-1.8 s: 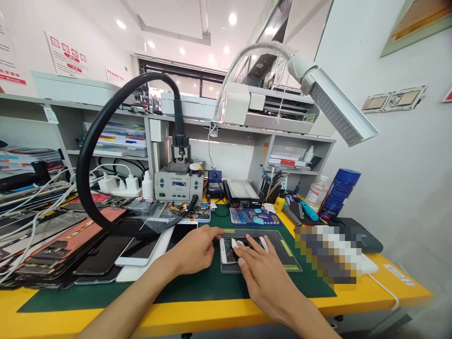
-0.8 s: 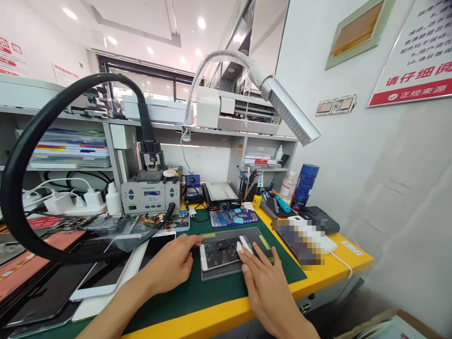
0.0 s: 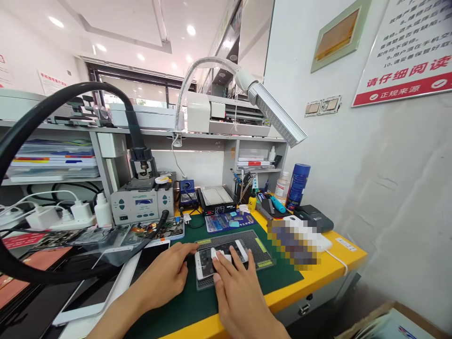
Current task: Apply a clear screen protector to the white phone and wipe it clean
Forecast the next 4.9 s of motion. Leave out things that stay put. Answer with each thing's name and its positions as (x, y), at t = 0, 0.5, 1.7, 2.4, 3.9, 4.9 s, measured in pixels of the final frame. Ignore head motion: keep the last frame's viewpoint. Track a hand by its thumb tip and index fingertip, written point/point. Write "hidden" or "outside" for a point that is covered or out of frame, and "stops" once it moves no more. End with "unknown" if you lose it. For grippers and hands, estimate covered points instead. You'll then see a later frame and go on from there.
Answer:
white cleaning cloth: (220, 259) (235, 246) (234, 250) (237, 243) (231, 239) (193, 254)
right hand: (215, 276)/(208, 259) (235, 260)/(229, 248) (235, 265)/(227, 253) (240, 255)/(232, 246) (231, 253)/(227, 242) (187, 282)/(188, 257)

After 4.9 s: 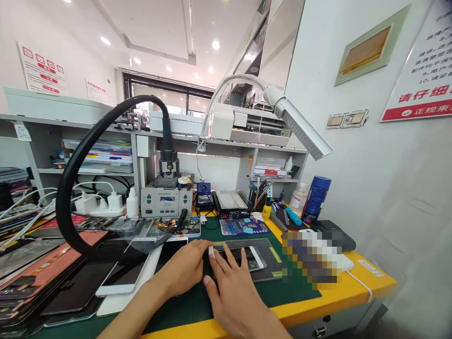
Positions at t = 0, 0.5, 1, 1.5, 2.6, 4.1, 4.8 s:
white smartphone: (238, 259) (238, 259) (238, 259) (238, 259) (238, 259) (243, 221) (224, 229)
white cleaning cloth: (212, 252) (217, 269) (254, 258) (267, 251) (264, 237) stops
left hand: (200, 259)/(215, 246) (199, 258)/(216, 252) (200, 260)/(216, 256) (201, 260)/(216, 257) (202, 261)/(217, 257) (217, 232)/(213, 225) (229, 219)/(230, 222)
right hand: (208, 277)/(207, 255) (214, 298)/(210, 270) (256, 286)/(247, 261) (272, 269)/(262, 253) (269, 248)/(272, 247) (251, 220)/(252, 224) unknown

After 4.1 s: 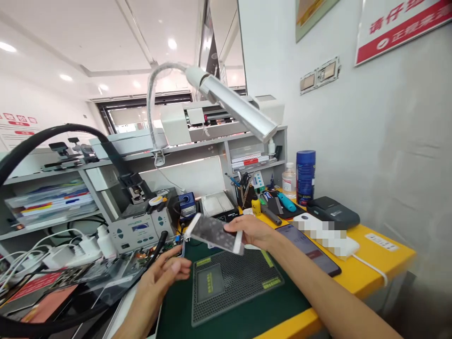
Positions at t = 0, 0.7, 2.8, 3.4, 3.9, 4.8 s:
white smartphone: (215, 234) (197, 249) hidden (187, 268) (183, 265) (180, 260)
white cleaning cloth: (249, 247) (249, 247) (218, 256) (215, 250) (212, 254) (208, 241)
left hand: (180, 260)/(184, 247) (200, 235)/(205, 236) unknown

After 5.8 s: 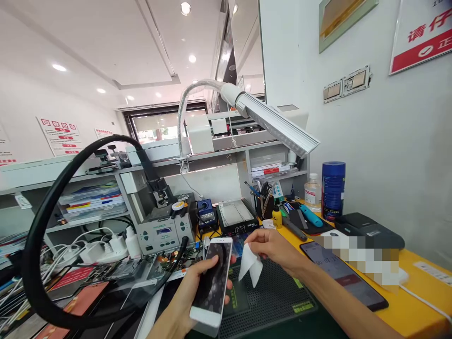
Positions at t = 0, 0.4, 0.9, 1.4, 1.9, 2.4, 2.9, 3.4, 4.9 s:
white smartphone: (213, 280) (215, 280) (223, 288) (222, 288) (216, 283) (214, 282) (211, 279) (209, 277) (218, 279)
white cleaning cloth: (250, 265) (247, 265) (252, 277) (252, 277) (245, 269) (241, 275) (242, 261) (244, 255) (235, 285)
right hand: (249, 248)/(247, 248) (257, 253)/(256, 251) (264, 265)/(263, 263) (265, 269)/(262, 266) (259, 268)/(258, 267) (239, 266)/(246, 275) (241, 249)/(238, 262) (245, 245)/(239, 251) (230, 277)/(240, 274)

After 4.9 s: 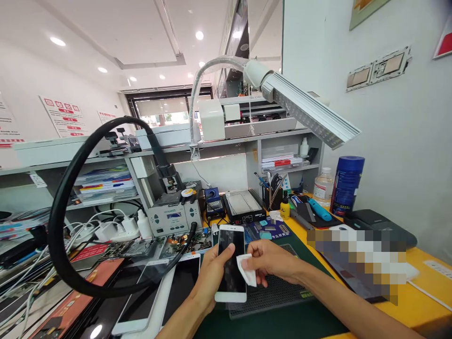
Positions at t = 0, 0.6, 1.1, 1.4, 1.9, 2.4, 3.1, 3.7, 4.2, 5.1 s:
white smartphone: (231, 263) (217, 252) (220, 256) (221, 254) (220, 254) (223, 256) (227, 261) (230, 266) (236, 272) (214, 232)
white cleaning cloth: (246, 269) (231, 254) (233, 256) (233, 254) (235, 264) (238, 259) (241, 246) (248, 245) (256, 249) (238, 253)
left hand: (237, 242)/(240, 248) (221, 233)/(222, 238) (224, 236)/(222, 244) (225, 235)/(226, 241) (224, 235)/(225, 238) (227, 236)/(229, 240) (234, 241)/(236, 241) (237, 244)/(242, 244) (245, 258)/(250, 262) (223, 232)/(225, 234)
right hand: (243, 262)/(250, 260) (225, 247)/(231, 247) (226, 252)/(231, 250) (226, 251)/(235, 249) (229, 264)/(239, 268) (231, 256)/(245, 268) (236, 242)/(249, 261) (242, 239)/(254, 251) (247, 242)/(257, 256) (232, 243)/(238, 261)

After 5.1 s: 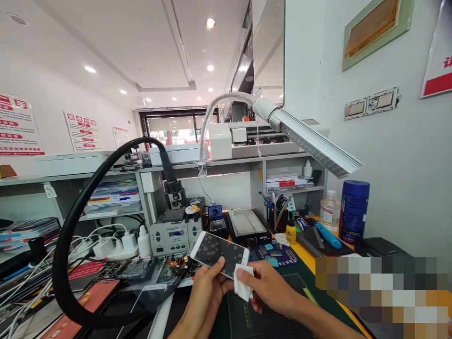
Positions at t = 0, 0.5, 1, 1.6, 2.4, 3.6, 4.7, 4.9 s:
white smartphone: (220, 256) (221, 259) (221, 259) (220, 258) (218, 258) (227, 267) (236, 290) (236, 290)
white cleaning cloth: (244, 282) (247, 276) (249, 273) (260, 250) (245, 280) (253, 319) (255, 287) (254, 289)
left hand: (229, 256)/(230, 259) (229, 257)/(231, 258) (229, 257)/(229, 258) (226, 257)/(229, 258) (222, 256)/(228, 259) (231, 261)/(236, 265) (243, 278)/(250, 278) (242, 280)/(250, 280)
right hand: (238, 270)/(244, 292) (241, 269)/(254, 292) (242, 268)/(252, 288) (256, 241)/(263, 264) (240, 273)/(249, 291) (243, 312)/(255, 326) (246, 289)/(256, 299) (246, 291)/(259, 306)

